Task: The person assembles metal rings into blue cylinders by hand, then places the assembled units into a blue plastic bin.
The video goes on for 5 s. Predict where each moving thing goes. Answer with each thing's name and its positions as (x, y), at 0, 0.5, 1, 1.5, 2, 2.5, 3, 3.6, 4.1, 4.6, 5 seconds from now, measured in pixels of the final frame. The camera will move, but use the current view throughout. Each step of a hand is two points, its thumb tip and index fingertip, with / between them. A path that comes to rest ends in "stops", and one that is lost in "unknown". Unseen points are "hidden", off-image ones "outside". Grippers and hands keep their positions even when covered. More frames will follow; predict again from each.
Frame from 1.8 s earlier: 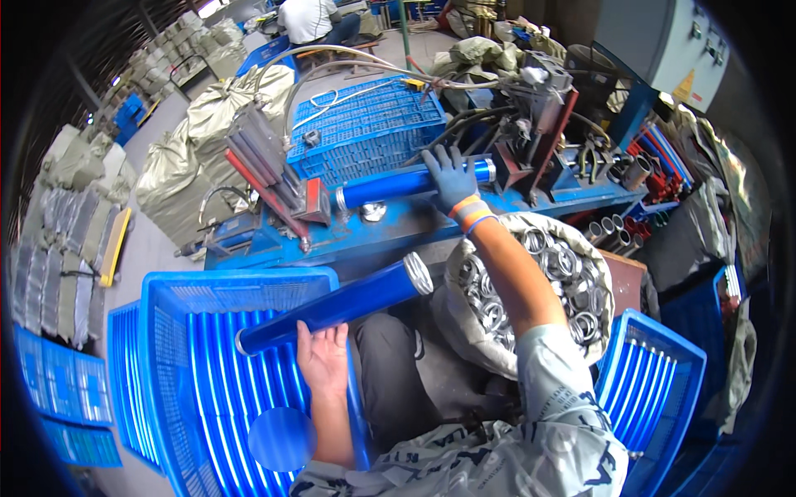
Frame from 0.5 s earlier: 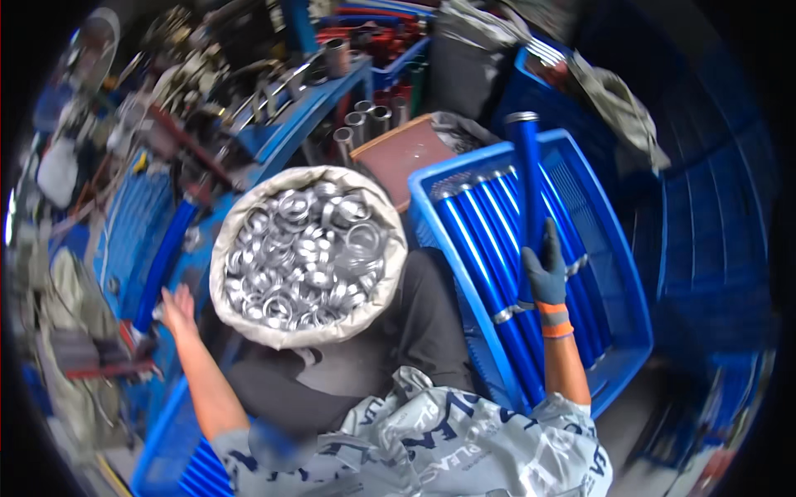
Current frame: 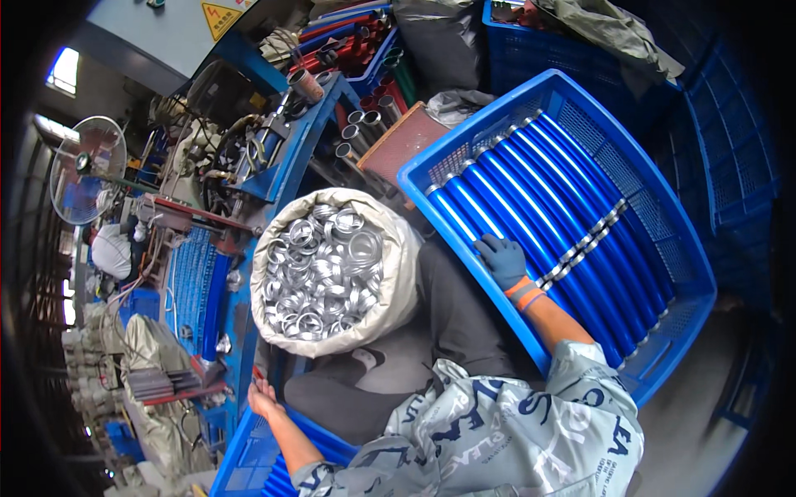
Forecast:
blue metal cylinder: hidden hidden (333, 433) (332, 441) (278, 474) (251, 430) (254, 439) (252, 429) (245, 446) (236, 424) (226, 423)
silver metal ring: hidden hidden hidden hidden (296, 342) (240, 392) (251, 402) (234, 393) (214, 492) (224, 486) (217, 479)
silver metal ring: hidden hidden hidden hidden hidden hidden hidden hidden hidden (249, 344) (231, 362)
left hand: (251, 383)/(253, 380) (329, 442)/(323, 446) (363, 449)/(360, 457) (348, 438)/(358, 450) (280, 452)/(272, 454) (270, 431)/(244, 409) (279, 438)/(252, 411) (280, 431)/(252, 418) (239, 461)/(238, 440) (240, 442)/(238, 422) (232, 441)/(230, 421)
right hand: (481, 258)/(479, 242) (363, 267)/(343, 246) (352, 294)/(327, 286) (361, 299)/(355, 290) (324, 293)/(316, 296) (283, 361)/(267, 319) (307, 393)/(276, 340) (279, 341)/(259, 317) (270, 303)/(273, 294) (254, 349)/(243, 337) (236, 343)/(228, 338)

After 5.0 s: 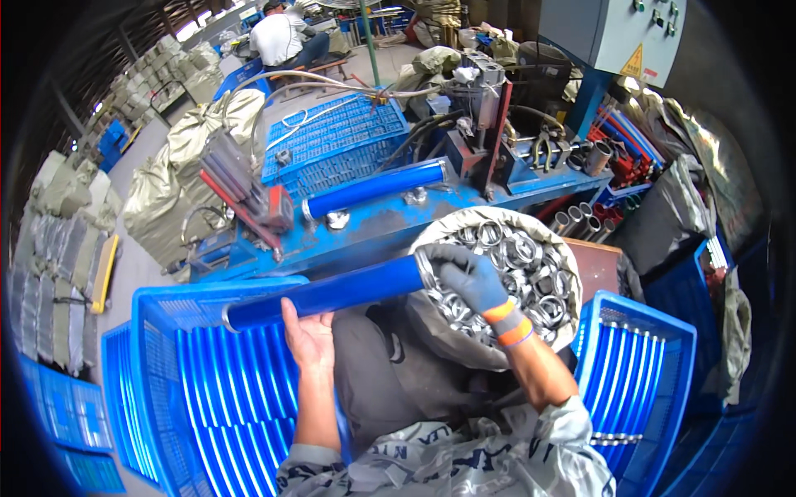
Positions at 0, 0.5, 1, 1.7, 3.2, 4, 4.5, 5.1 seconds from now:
blue metal cylinder: (374, 188) (380, 180) (661, 182) (676, 444) hidden hidden hidden hidden
blue metal cylinder: (326, 294) (315, 265) (368, 185) (348, 171) (387, 188) stops
blue metal cylinder: hidden hidden hidden hidden hidden (218, 391) (233, 392) (350, 320)
silver metal ring: (228, 318) (229, 290) (295, 206) hidden (310, 211) stops
silver metal ring: (424, 267) (395, 230) (441, 167) (416, 147) (461, 174) stops
left hand: (284, 302)/(299, 282) (282, 284)/(295, 272) (361, 179)/(362, 187) (338, 167)/(348, 173) (295, 385)/(278, 382) (238, 399)/(221, 396) (260, 403)/(241, 388) (344, 359)/(324, 319)
right hand: (441, 260)/(430, 243) (414, 173)/(405, 152) (611, 246)/(625, 221) (640, 476)/(663, 472) (526, 337)/(528, 300) (536, 317)/(536, 295) (534, 333)/(534, 311) (534, 313)/(511, 300)

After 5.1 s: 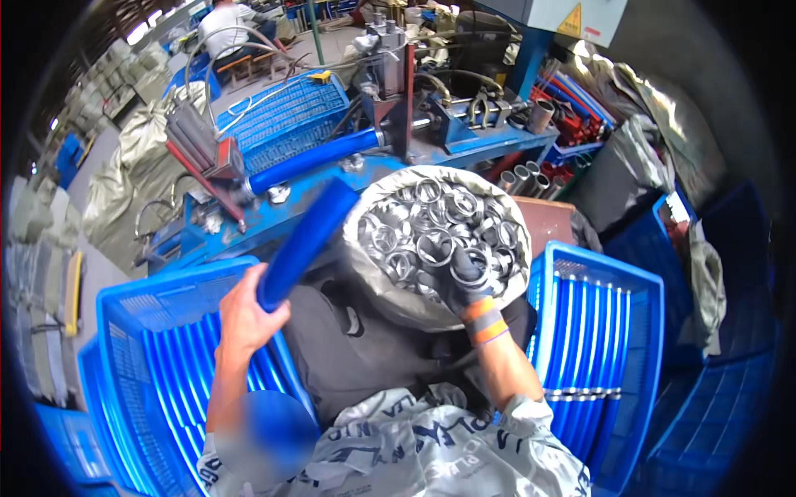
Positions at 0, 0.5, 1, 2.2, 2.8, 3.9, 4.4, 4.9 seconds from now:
blue metal cylinder: (313, 159) (313, 159) (313, 159) (313, 159) (329, 155) hidden (551, 361) hidden
blue metal cylinder: (286, 267) (337, 293) (291, 267) (305, 268) (263, 249) (295, 148) (326, 150) (326, 150)
silver metal ring: (247, 188) (247, 188) (247, 188) (247, 188) (265, 180) hidden hidden hidden
silver metal ring: (379, 137) (379, 137) (379, 137) (379, 137) (396, 134) hidden hidden hidden
silver metal ring: (434, 248) (451, 261) (297, 156) (204, 294) (185, 285) hidden hidden hidden
silver metal ring: hidden hidden hidden (403, 245) (334, 210) (357, 125) hidden hidden
left hand: (283, 303)/(264, 268) (306, 323)/(314, 278) (310, 302)/(295, 268) (288, 272)/(297, 255) (244, 264)/(255, 258) (304, 156)/(315, 164) (264, 208)/(266, 210) (257, 333)/(247, 334)
right hand: (456, 250)/(436, 242) (454, 283)/(447, 242) (457, 251)/(449, 243) (420, 268)/(411, 239) (353, 153)/(346, 127) (617, 327)/(642, 314) (548, 360)/(571, 348) (563, 314)/(573, 303)

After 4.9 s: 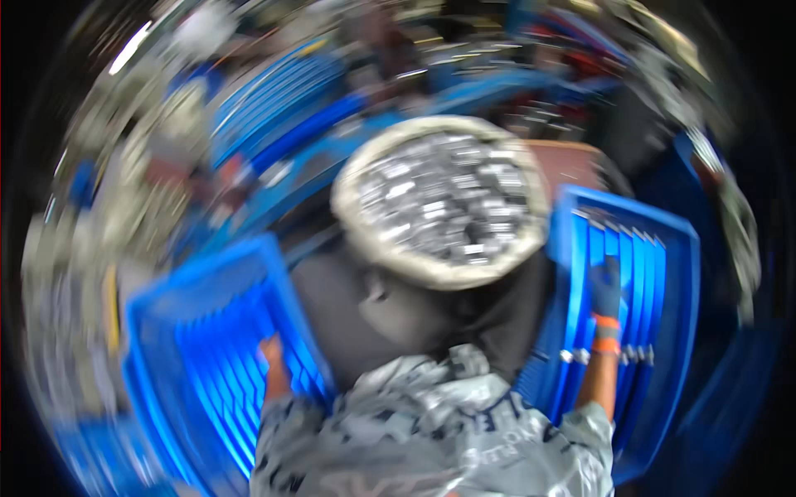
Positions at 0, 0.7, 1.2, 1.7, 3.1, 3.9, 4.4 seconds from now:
blue metal cylinder: (306, 130) (306, 130) (306, 130) (306, 130) (306, 130) (306, 130) (280, 156)
blue metal cylinder: hidden (280, 351) (232, 319) (308, 278) (268, 289) (271, 271) (234, 283)
silver metal ring: hidden hidden hidden (425, 223) (176, 327) (182, 316) (172, 336)
silver metal ring: hidden hidden hidden hidden (383, 244) (368, 224) (295, 231)
left hand: (277, 341)/(269, 344) (304, 357)/(292, 366) (265, 312)/(243, 305) (273, 320)/(264, 281) (251, 295)/(255, 271) (268, 275)/(267, 258) (209, 302)/(222, 276)
right hand: (580, 262)/(589, 248) (444, 242)/(430, 236) (449, 221)/(440, 221) (428, 248)/(425, 197) (391, 263)/(385, 194) (373, 235)/(364, 204) (268, 146)/(263, 102)

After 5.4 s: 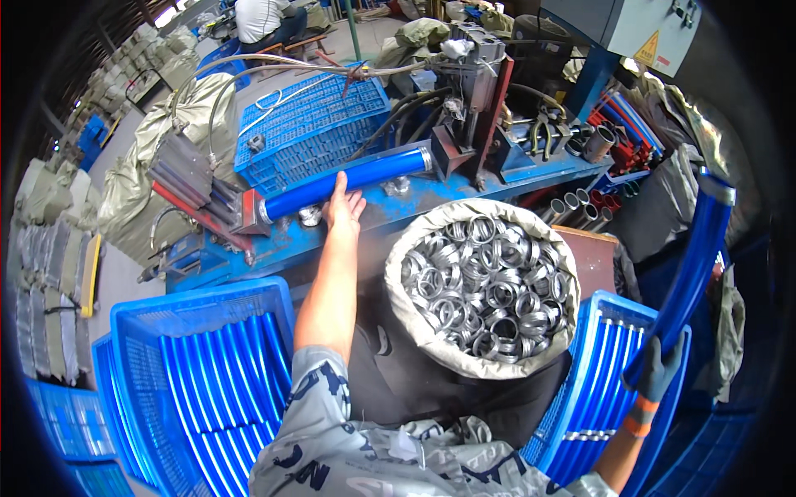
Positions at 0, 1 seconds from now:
blue metal cylinder: (688, 286) (595, 398)
left hand: (345, 172)/(346, 184) (272, 281)/(272, 275)
right hand: (659, 342)/(678, 323) (591, 407)/(608, 396)

